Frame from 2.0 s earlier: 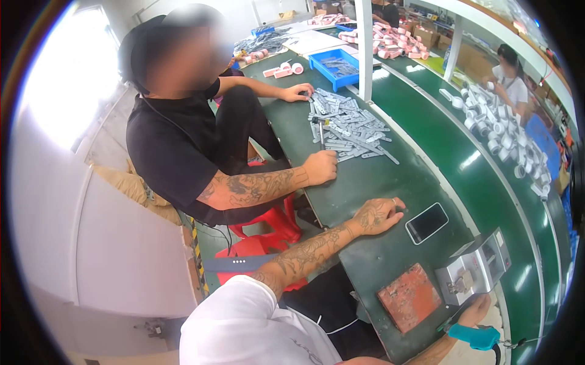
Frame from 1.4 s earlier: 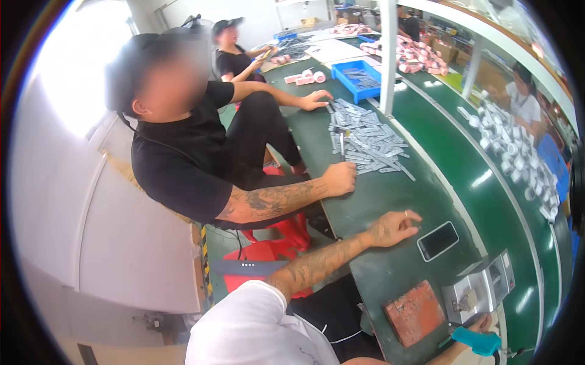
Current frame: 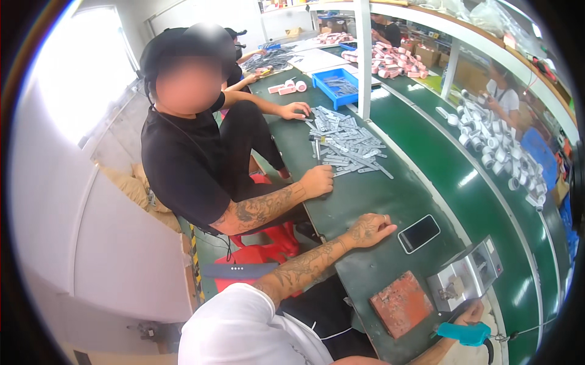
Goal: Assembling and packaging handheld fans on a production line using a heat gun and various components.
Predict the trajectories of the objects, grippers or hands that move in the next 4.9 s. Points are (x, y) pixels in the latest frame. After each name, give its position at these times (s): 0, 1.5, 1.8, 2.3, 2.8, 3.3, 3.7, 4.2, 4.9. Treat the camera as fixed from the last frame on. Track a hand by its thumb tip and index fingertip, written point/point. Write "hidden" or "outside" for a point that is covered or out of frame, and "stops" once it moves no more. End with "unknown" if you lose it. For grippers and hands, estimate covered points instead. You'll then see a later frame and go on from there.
teal electric screwdriver: (463, 333) (463, 333) (463, 333) (463, 333) (463, 333) (463, 333) (463, 333) (456, 333) (461, 316)
right hand: (475, 301)/(476, 298) (475, 308)/(475, 306) (470, 318)/(473, 317) (475, 306)/(470, 304) (466, 300)/(466, 297) (471, 306)/(466, 305) (479, 325)/(477, 314) (450, 355)/(467, 314) (470, 327)/(471, 293)

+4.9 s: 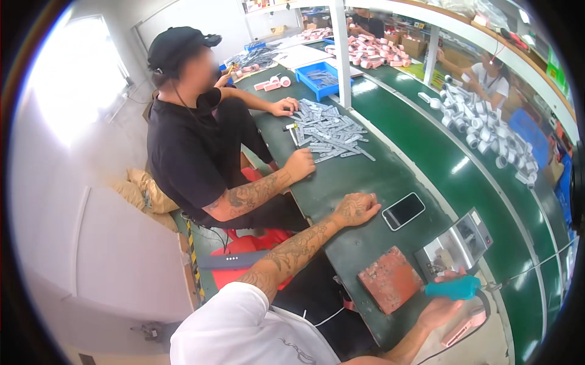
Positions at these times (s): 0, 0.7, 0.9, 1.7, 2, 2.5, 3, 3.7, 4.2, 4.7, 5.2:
teal electric screwdriver: (452, 289) (446, 321) (441, 355) (448, 357) (474, 313) (473, 255) (465, 284) (459, 281) (474, 265) (467, 290) (453, 291)
pink handheld fan: (464, 327) (464, 327) (464, 327) (439, 311) (413, 299) (415, 294) (416, 295) (414, 295) (416, 293) (417, 293) (413, 292)
left hand: (379, 206)/(371, 206) (389, 223)/(387, 225) (448, 318)/(449, 312) (420, 316)/(430, 307) (404, 298)/(411, 291) (406, 297)/(416, 284) (405, 297)/(415, 283) (404, 299)/(410, 284) (403, 293)/(413, 283) stops
right hand: (463, 301)/(462, 268) (437, 315)/(441, 309) (431, 347)/(429, 342) (440, 353)/(438, 344) (465, 318)/(466, 297) (461, 250)/(460, 248) (452, 278)/(453, 273) (445, 279)/(441, 279) (463, 257)/(462, 254) (454, 282)/(454, 276) (440, 290)/(438, 286)

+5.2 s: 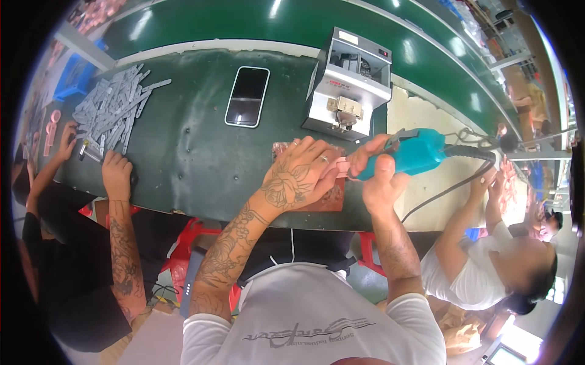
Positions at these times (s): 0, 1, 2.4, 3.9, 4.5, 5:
teal electric screwdriver: (409, 154) (436, 121) (426, 132) (422, 132) (418, 133) (422, 136)
pink handheld fan: (344, 167) (163, 123) (63, 190) stops
left hand: (331, 176)/(335, 157) (188, 131)/(184, 123) (225, 76)/(224, 70) (235, 79)/(234, 73) (219, 118)/(217, 110) (217, 132)/(215, 124)
right hand: (387, 162)/(370, 145) (431, 109)/(425, 103) (390, 124)/(395, 109) (393, 126)/(395, 111) (388, 129)/(392, 109) (391, 135)/(393, 113)

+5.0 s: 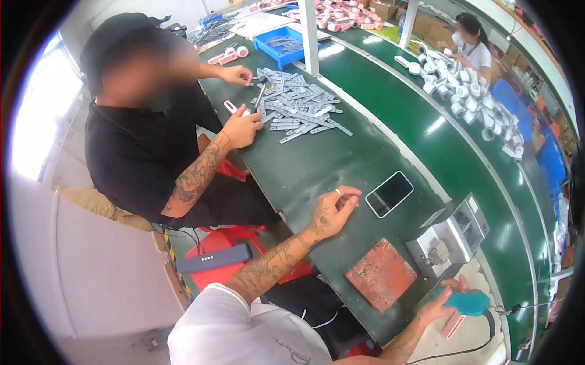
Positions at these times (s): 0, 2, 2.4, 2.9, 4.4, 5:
teal electric screwdriver: (465, 302) (476, 307) (476, 307) (477, 304) (469, 301) (470, 300)
left hand: (355, 199)/(357, 193) (389, 168)/(390, 164) (392, 171)/(393, 166) (393, 172)/(394, 167) unknown
right hand: (448, 287)/(459, 275) (469, 293)/(466, 291) (468, 291)/(471, 290) (468, 287)/(475, 286) (459, 287)/(462, 286) (460, 286)/(458, 285)

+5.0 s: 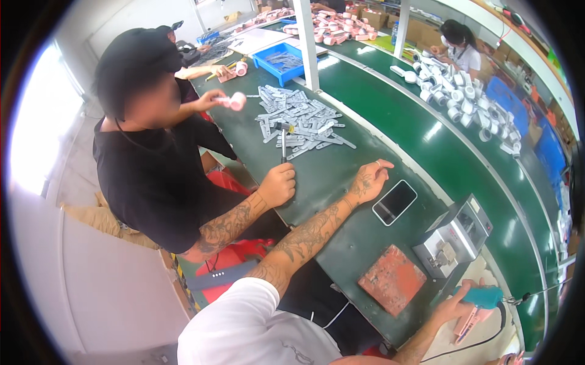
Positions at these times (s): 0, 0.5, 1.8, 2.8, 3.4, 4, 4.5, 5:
teal electric screwdriver: (479, 297) (474, 309) (451, 354) (478, 256) (468, 285) (481, 276) (482, 274) (468, 301)
pink handheld fan: (469, 321) (469, 321) (464, 318) (421, 286) stops
left hand: (384, 171)/(391, 166) (394, 176)/(390, 175) (445, 316)/(448, 312) (409, 294)/(420, 278) (409, 296)/(416, 280) (409, 294)/(418, 278) (406, 288)/(420, 277) (406, 289)/(419, 279)
right hand: (468, 284)/(466, 283) (465, 298)/(478, 292) (446, 354)/(446, 339) (468, 256)/(461, 246) (455, 281)/(450, 268) (472, 265)/(461, 258) (472, 266)/(463, 257) (456, 300)/(452, 277)

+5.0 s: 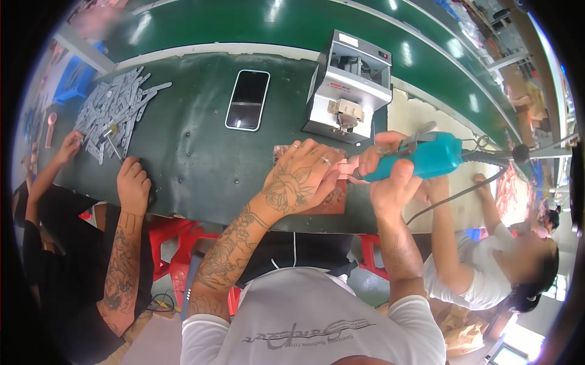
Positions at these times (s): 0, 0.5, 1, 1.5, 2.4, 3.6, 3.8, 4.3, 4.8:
teal electric screwdriver: (420, 158) (415, 161) (455, 194) (420, 200) (417, 207) (429, 209) (432, 194) (431, 189) (422, 181)
pink handheld fan: (346, 169) (343, 168) (229, 156) (143, 141) (143, 141) (143, 141) hidden hidden hidden
pink handheld fan: (441, 159) (441, 159) (441, 159) (441, 159) (398, 128) (370, 190) (353, 183) (349, 189) (346, 189)
left hand: (332, 177)/(338, 156) (338, 177)/(342, 159) (237, 164)/(236, 147) (311, 172)/(309, 151) (402, 147)/(387, 127) (352, 198)/(357, 185) (341, 193)/(338, 181) (342, 198)/(339, 184) (340, 200)/(338, 183)
right hand: (404, 170)/(377, 135) (397, 166)/(380, 150) (474, 199)/(449, 176) (401, 205)/(393, 185) (404, 213)/(398, 197) (430, 212)/(412, 186) (426, 207)/(410, 171) (423, 205)/(389, 158) (410, 193)/(379, 151)

